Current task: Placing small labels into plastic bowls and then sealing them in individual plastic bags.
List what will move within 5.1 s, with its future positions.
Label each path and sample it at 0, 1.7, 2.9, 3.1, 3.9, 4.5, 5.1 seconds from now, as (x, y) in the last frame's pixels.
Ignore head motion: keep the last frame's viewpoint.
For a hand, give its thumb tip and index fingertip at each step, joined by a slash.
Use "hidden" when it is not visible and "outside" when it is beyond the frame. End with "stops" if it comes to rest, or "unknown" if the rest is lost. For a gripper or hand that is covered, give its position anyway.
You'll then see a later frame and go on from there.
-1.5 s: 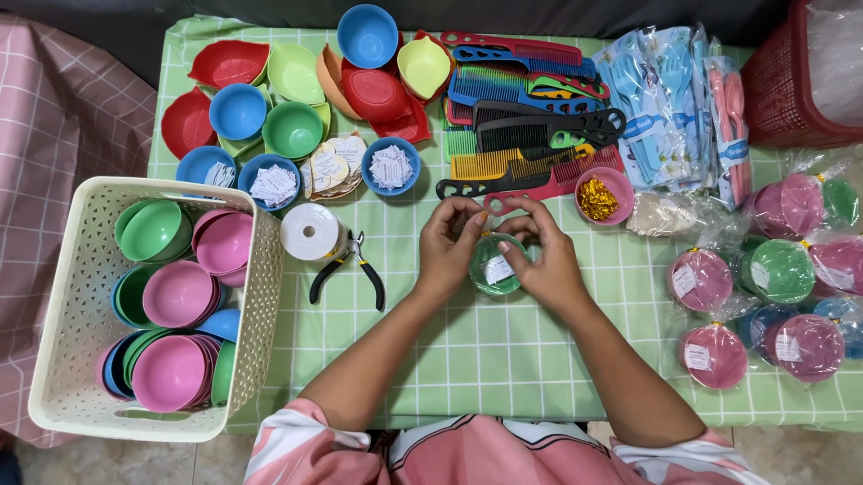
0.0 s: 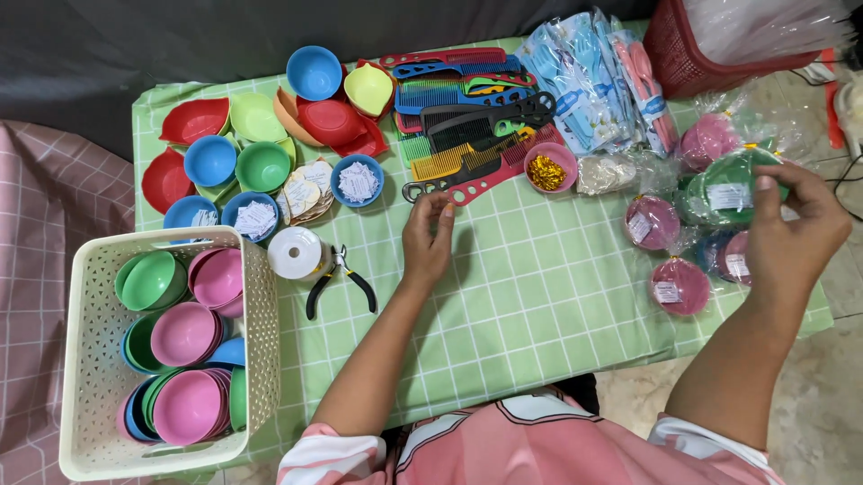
clear plastic bag: hidden hidden (472, 266) (481, 265) (460, 272) (456, 266) (454, 265)
left hand: (448, 207)/(450, 199) (455, 214)/(447, 190) (456, 221)/(456, 214) (454, 222)/(445, 233) (422, 249)/(423, 217) (214, 344)/(210, 337) (199, 358)/(193, 344)

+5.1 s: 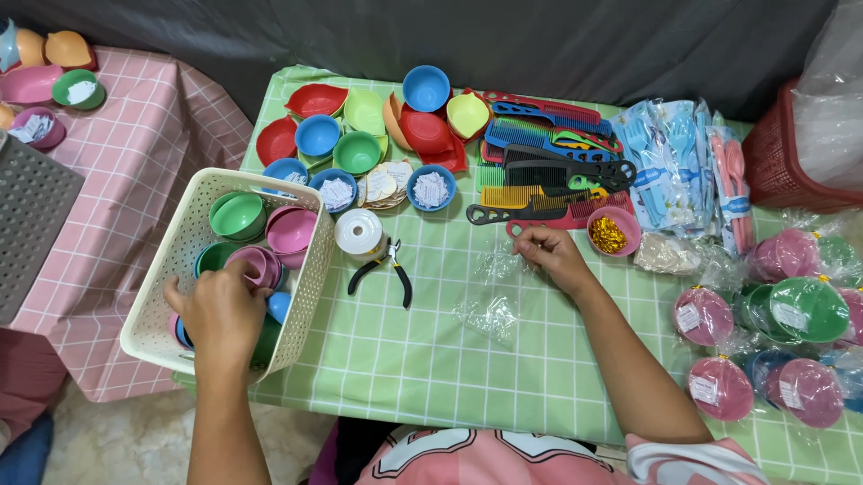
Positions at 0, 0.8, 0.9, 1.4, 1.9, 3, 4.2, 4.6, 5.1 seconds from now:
clear plastic bag: (494, 291) (497, 288) (495, 289) (488, 285) (532, 315) (540, 319) (540, 320) (541, 319) (533, 319)
small pink plastic bowl: hidden (500, 187) (502, 198) (489, 214) (490, 240) stops
left hand: (253, 293)/(253, 280) (492, 212)/(495, 207) (499, 216)/(499, 211) (468, 212)/(476, 201) (459, 204)/(460, 191) (429, 196)/(424, 192) (490, 238)/(502, 233) (488, 232)/(495, 232) (472, 274)/(493, 216)
right hand: (517, 241)/(514, 252) (520, 241)/(517, 248) (519, 240)/(514, 246) (517, 242)/(513, 238) (514, 249)/(513, 269) (505, 259)/(510, 272) stops

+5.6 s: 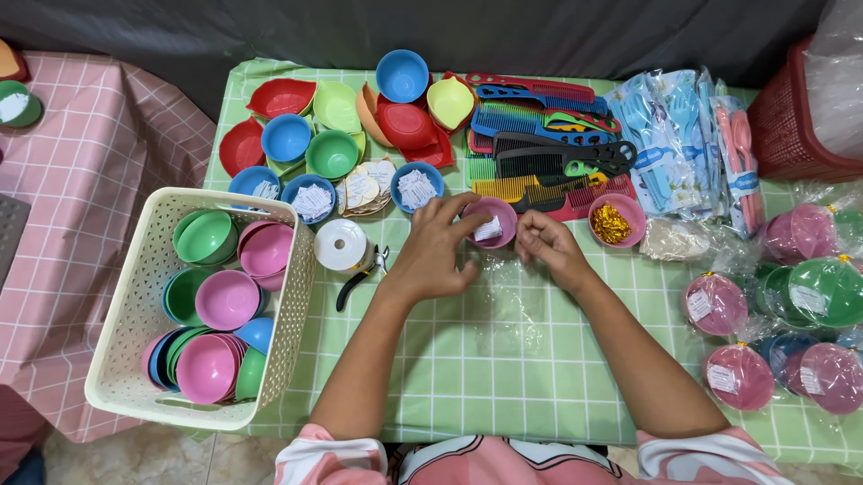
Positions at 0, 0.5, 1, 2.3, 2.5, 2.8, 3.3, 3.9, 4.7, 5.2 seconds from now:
clear plastic bag: (508, 304) (508, 306) (495, 317) (494, 309) (489, 303) (484, 290) (480, 290) (469, 289) (467, 285) (466, 273)
small pink plastic bowl: (489, 222) (492, 227) (492, 227) (504, 224) (505, 222) (506, 218) (505, 218) (502, 221) (502, 223) (491, 224)
small white paper label: (487, 229) (490, 231) (490, 231) (498, 225) (501, 224) (502, 221) (501, 221) (497, 224) (496, 223) (487, 224)
left hand: (473, 268)/(492, 222) (505, 284)/(508, 274) (482, 266)/(483, 270) (477, 257)/(485, 258) (477, 245)/(487, 244) (478, 228)/(491, 216) (475, 224)/(470, 200) (475, 224)/(476, 198) (480, 231)/(473, 206) (477, 218)/(479, 210)
right hand: (520, 233)/(517, 243) (542, 239)/(545, 261) (531, 257)/(531, 268) (528, 213)/(532, 228) (529, 213)/(535, 228) (530, 215)/(538, 235) (531, 219)/(540, 214) (522, 240)/(527, 198) (510, 236)/(526, 196) (501, 250)/(513, 196)

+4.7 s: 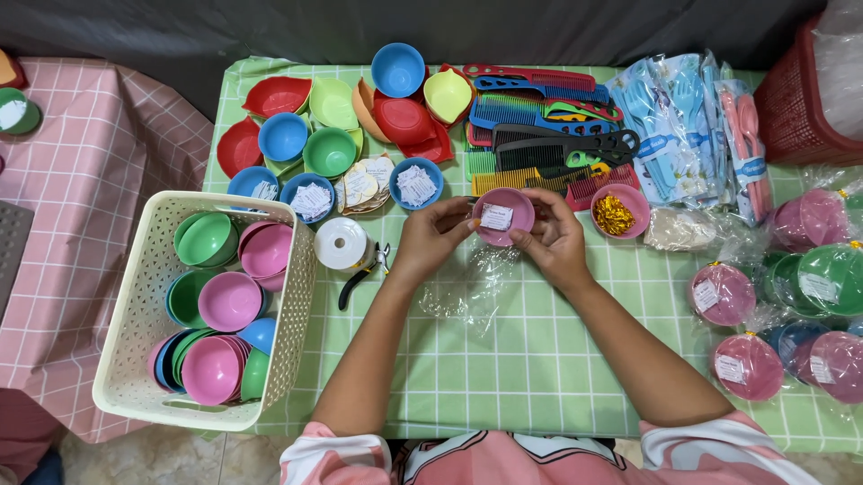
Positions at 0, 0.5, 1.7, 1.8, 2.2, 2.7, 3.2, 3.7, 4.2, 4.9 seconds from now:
clear plastic bag: (469, 280) (467, 268) (486, 270) (486, 271) (487, 271) (482, 269) (483, 271) (482, 272) (490, 271) (506, 272)
small pink plastic bowl: (503, 217) (491, 218) (501, 225) (501, 226) (499, 232) (497, 237) (494, 243) (492, 250) (498, 250) (510, 257)
small white paper label: (496, 217) (487, 218) (495, 225) (494, 226) (492, 232) (490, 237) (487, 242) (483, 250) (489, 250) (503, 258)
left hand: (481, 225)/(474, 200) (478, 212)/(479, 204) (480, 212)/(484, 204) (481, 210)/(486, 201) (484, 212)/(490, 199) (485, 210)/(491, 197) (485, 214)/(486, 209) (482, 214)/(483, 214) (484, 211)/(484, 213) (495, 226)/(494, 225)
right hand: (511, 230)/(527, 188) (502, 244)/(514, 188) (528, 220)/(515, 198) (528, 220)/(515, 199) (523, 221)/(511, 204) (515, 227)/(506, 210) (514, 225)/(508, 211) (509, 228)/(502, 219) (514, 222)/(522, 224) (535, 213)/(536, 217)

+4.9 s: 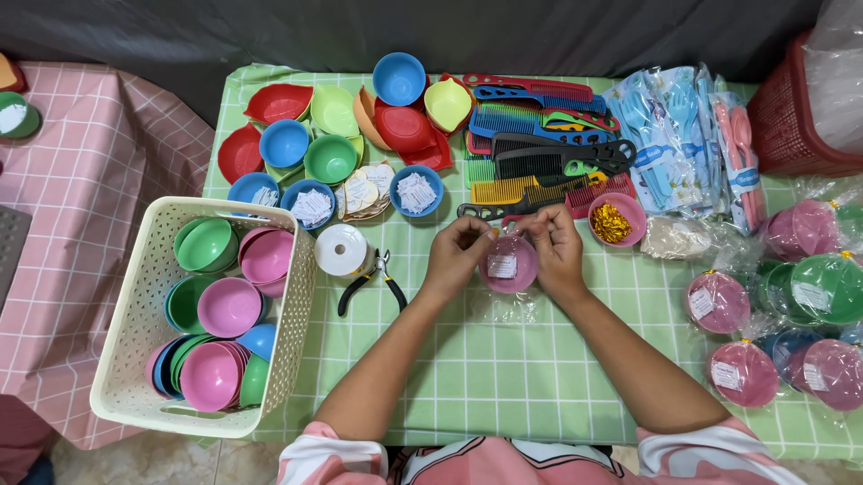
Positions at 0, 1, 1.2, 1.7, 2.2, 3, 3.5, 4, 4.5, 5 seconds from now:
clear plastic bag: (504, 279) (497, 271) (508, 255) (523, 237) (522, 252) (531, 248) (515, 267) (503, 298) (507, 272) (503, 261)
small pink plastic bowl: (508, 264) (497, 276) (510, 260) (520, 251) (522, 262) (524, 264) (514, 283) (500, 316) (511, 285) (509, 275)
small white paper label: (502, 265) (490, 276) (506, 262) (513, 255) hidden hidden (507, 285) (492, 314) (503, 287) (506, 274)
left hand: (494, 233)/(493, 232) (486, 222)/(481, 219) (503, 236)/(481, 199) (537, 281)/(510, 210) (532, 284)/(525, 216) (520, 282)/(531, 219) (529, 263)/(507, 206) (509, 260)/(510, 243) (490, 237)/(480, 232) (473, 228)/(472, 222)
right hand: (533, 220)/(534, 225) (517, 237)/(518, 201) (535, 219)/(542, 189) (540, 213)/(555, 184) (534, 217)/(537, 198) (552, 209)/(540, 229) (531, 227)/(529, 245) (518, 244)/(513, 267) (528, 233)/(533, 186) (503, 248)/(527, 188)

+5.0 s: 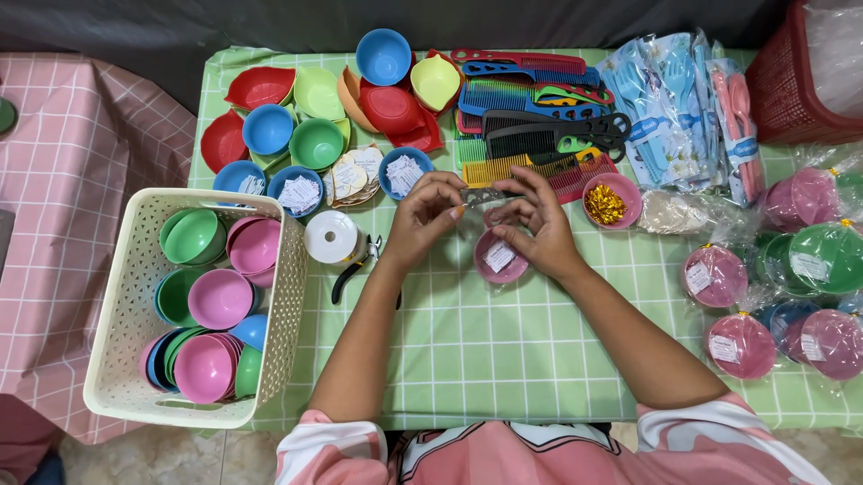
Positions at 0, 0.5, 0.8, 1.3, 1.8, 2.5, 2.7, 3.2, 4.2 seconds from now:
small white paper label: (499, 256) (495, 256) (496, 242) (497, 236) (493, 239) (499, 245) (501, 247) (494, 239) (489, 266)
left hand: (463, 209)/(462, 204) (451, 193)/(445, 180) (487, 211)/(465, 190) (485, 207)/(485, 195) (489, 215)/(480, 197) (503, 217)/(502, 203) (504, 216)/(509, 207) (493, 208)/(501, 203) (470, 204)/(457, 191)
right hand: (495, 230)/(518, 166) (494, 232)/(512, 170) (502, 219)/(531, 164) (508, 205)/(499, 183) (506, 205)/(485, 205) (506, 214)/(493, 216) (512, 207)/(495, 207) (513, 206)/(491, 188) (493, 221)/(474, 241)

